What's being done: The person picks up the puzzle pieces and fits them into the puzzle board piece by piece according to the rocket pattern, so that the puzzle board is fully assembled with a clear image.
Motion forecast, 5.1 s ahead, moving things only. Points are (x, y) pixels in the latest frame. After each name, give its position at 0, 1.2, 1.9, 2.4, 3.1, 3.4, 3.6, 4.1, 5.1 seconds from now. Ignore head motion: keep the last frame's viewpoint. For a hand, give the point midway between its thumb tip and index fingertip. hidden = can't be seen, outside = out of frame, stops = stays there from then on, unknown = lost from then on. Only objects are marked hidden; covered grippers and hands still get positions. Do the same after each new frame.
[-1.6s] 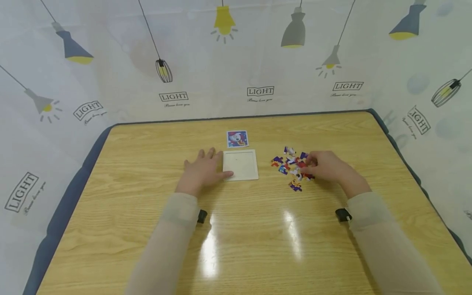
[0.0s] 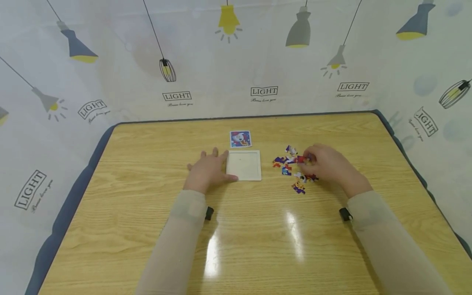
red corner puzzle piece: (301, 160) (236, 155) stops
right hand: (298, 162) (237, 157) (235, 156) (262, 128) (301, 129) (307, 137) (309, 143) (307, 153) (303, 156)

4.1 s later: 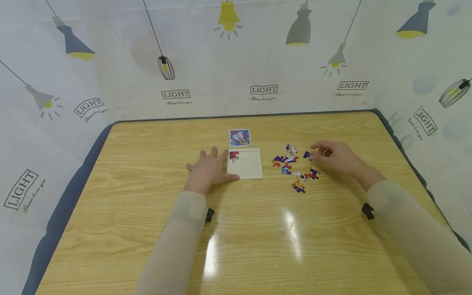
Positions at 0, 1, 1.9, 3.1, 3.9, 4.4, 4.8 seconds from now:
right hand: (307, 152) (303, 155) (292, 156) (295, 162) stops

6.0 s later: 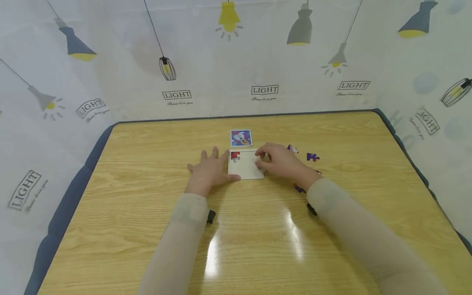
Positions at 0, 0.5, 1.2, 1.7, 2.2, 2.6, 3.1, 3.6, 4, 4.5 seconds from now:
white, red and purple edge puzzle piece: (262, 166) (262, 166) (247, 153) stops
right hand: (257, 160) (263, 168) (248, 155) (246, 154) (245, 154) (244, 155) (244, 155) (267, 136) (289, 132) (294, 136)

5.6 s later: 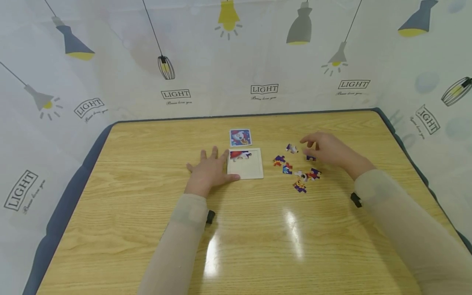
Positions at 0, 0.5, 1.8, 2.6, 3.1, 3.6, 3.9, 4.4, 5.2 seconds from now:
dark purple corner puzzle piece: (310, 157) (311, 156) (312, 158) (263, 151) (254, 154) stops
right hand: (298, 147) (304, 152) (309, 155) (264, 151) (256, 153) (254, 153) (252, 155) stops

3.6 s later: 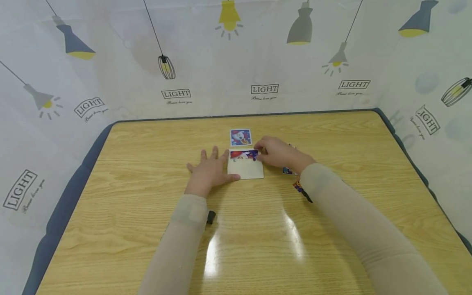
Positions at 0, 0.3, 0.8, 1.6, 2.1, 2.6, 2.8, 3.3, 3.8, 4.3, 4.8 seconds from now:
right hand: (254, 153) (252, 155) (251, 156) (251, 156) (251, 155) (267, 142) (273, 145) (280, 149) (284, 151) (285, 156) (288, 157)

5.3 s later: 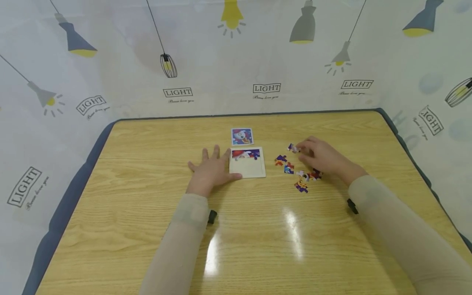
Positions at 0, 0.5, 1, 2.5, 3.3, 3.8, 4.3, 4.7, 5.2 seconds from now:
right hand: (295, 152) (292, 154) (294, 158) (306, 169) (314, 174) (312, 178) stops

